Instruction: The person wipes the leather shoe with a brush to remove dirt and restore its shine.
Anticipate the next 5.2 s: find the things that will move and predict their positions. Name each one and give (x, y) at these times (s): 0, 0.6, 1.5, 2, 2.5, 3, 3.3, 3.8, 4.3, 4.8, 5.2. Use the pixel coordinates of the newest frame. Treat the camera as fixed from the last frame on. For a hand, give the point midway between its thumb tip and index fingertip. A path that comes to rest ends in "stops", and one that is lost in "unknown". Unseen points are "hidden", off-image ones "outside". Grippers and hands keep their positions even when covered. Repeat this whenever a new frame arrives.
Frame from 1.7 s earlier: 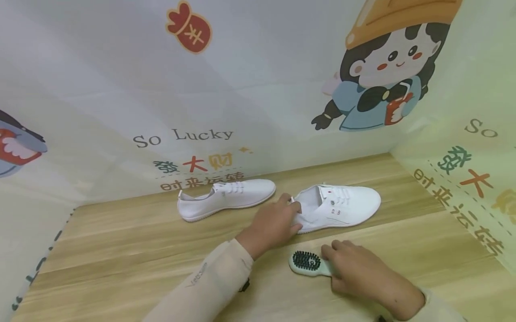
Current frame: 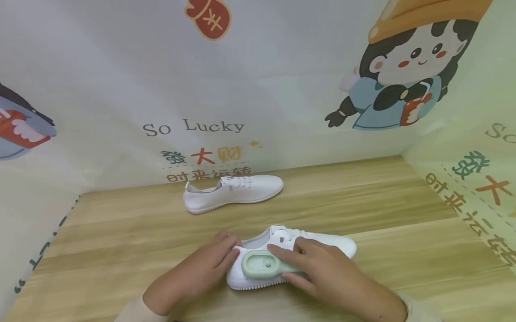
white leather shoe: (290, 254) (292, 253) (289, 260) (288, 260) (285, 250) (271, 253) (268, 252) stops
light green shoe brush: (277, 265) (286, 262) (300, 258) (298, 259) (281, 261) (291, 254) (296, 251) (284, 257) (265, 261) (267, 263) (289, 257)
left hand: (237, 244) (238, 244) (243, 248) (243, 252) (243, 266) (228, 270) (223, 267) (225, 260) (226, 247) (230, 250) (228, 245)
right hand: (268, 255) (277, 252) (289, 246) (288, 248) (275, 252) (284, 245) (289, 243) (276, 249) (260, 254) (261, 254) (281, 248)

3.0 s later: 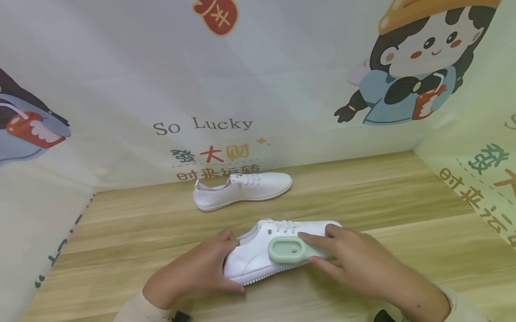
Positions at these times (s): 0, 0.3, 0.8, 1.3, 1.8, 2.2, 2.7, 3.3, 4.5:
light green shoe brush: (302, 250) (307, 247) (294, 253) (276, 257) (277, 259) (299, 253) (311, 247) (272, 259) (306, 245)
left hand: (239, 267) (233, 264) (235, 257) (236, 244) (240, 247) (238, 242) (238, 243) (238, 243) (240, 247)
right hand: (294, 242) (299, 240) (286, 246) (270, 250) (271, 251) (291, 244) (302, 242) (274, 249) (305, 240)

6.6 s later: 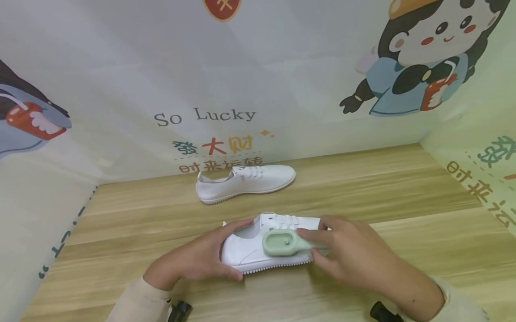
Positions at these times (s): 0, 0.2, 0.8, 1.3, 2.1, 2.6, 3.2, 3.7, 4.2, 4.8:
light green shoe brush: (297, 241) (297, 243) (263, 257) (269, 258) (310, 237) (315, 240) (269, 255) (269, 254) (292, 244) (319, 240)
right hand: (294, 236) (294, 237) (269, 253) (274, 252) (307, 232) (311, 235) (275, 249) (275, 250) (295, 237) (311, 231)

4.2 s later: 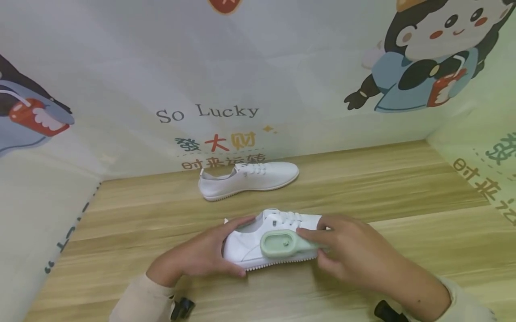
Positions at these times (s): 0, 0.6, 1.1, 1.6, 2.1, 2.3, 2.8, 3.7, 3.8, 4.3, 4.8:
white leather shoe: (285, 237) (285, 239) (290, 249) stops
light green shoe brush: (295, 242) (322, 238) (332, 250) (342, 259) (342, 269) (342, 271) (351, 235) (342, 262) (343, 257) (348, 233) (349, 232)
left hand: (245, 237) (246, 241) (248, 241) (241, 237) (239, 252) (238, 257) stops
right hand: (298, 235) (314, 229) (330, 243) (337, 250) (345, 257) (346, 258) (347, 238) (341, 259) (342, 256) (347, 236) (347, 234)

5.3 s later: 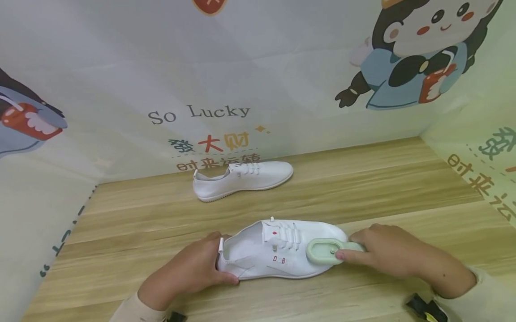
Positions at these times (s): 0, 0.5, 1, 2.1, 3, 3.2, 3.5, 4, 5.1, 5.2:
light green shoe brush: (337, 251) (344, 224) (339, 239) (338, 253) (345, 218) (346, 222) (349, 229) (333, 237) (341, 239) (337, 237)
right hand: (336, 249) (341, 227) (338, 239) (340, 250) (340, 222) (344, 225) (350, 231) (330, 238) (338, 241) (335, 238)

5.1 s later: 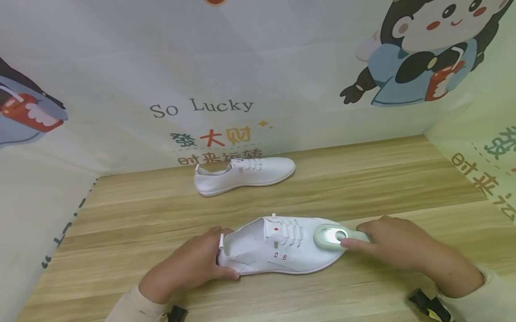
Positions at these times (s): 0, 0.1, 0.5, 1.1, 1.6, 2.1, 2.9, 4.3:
light green shoe brush: (343, 237) (339, 235) (349, 221) (331, 244) (348, 219) (350, 235) (343, 210) (338, 215)
left hand: (235, 249) (235, 249) (235, 250) (234, 251) (234, 250) (234, 251) (235, 240) (230, 230)
right hand: (340, 239) (337, 236) (347, 226) (328, 245) (346, 225) (348, 238) (334, 210) (328, 214)

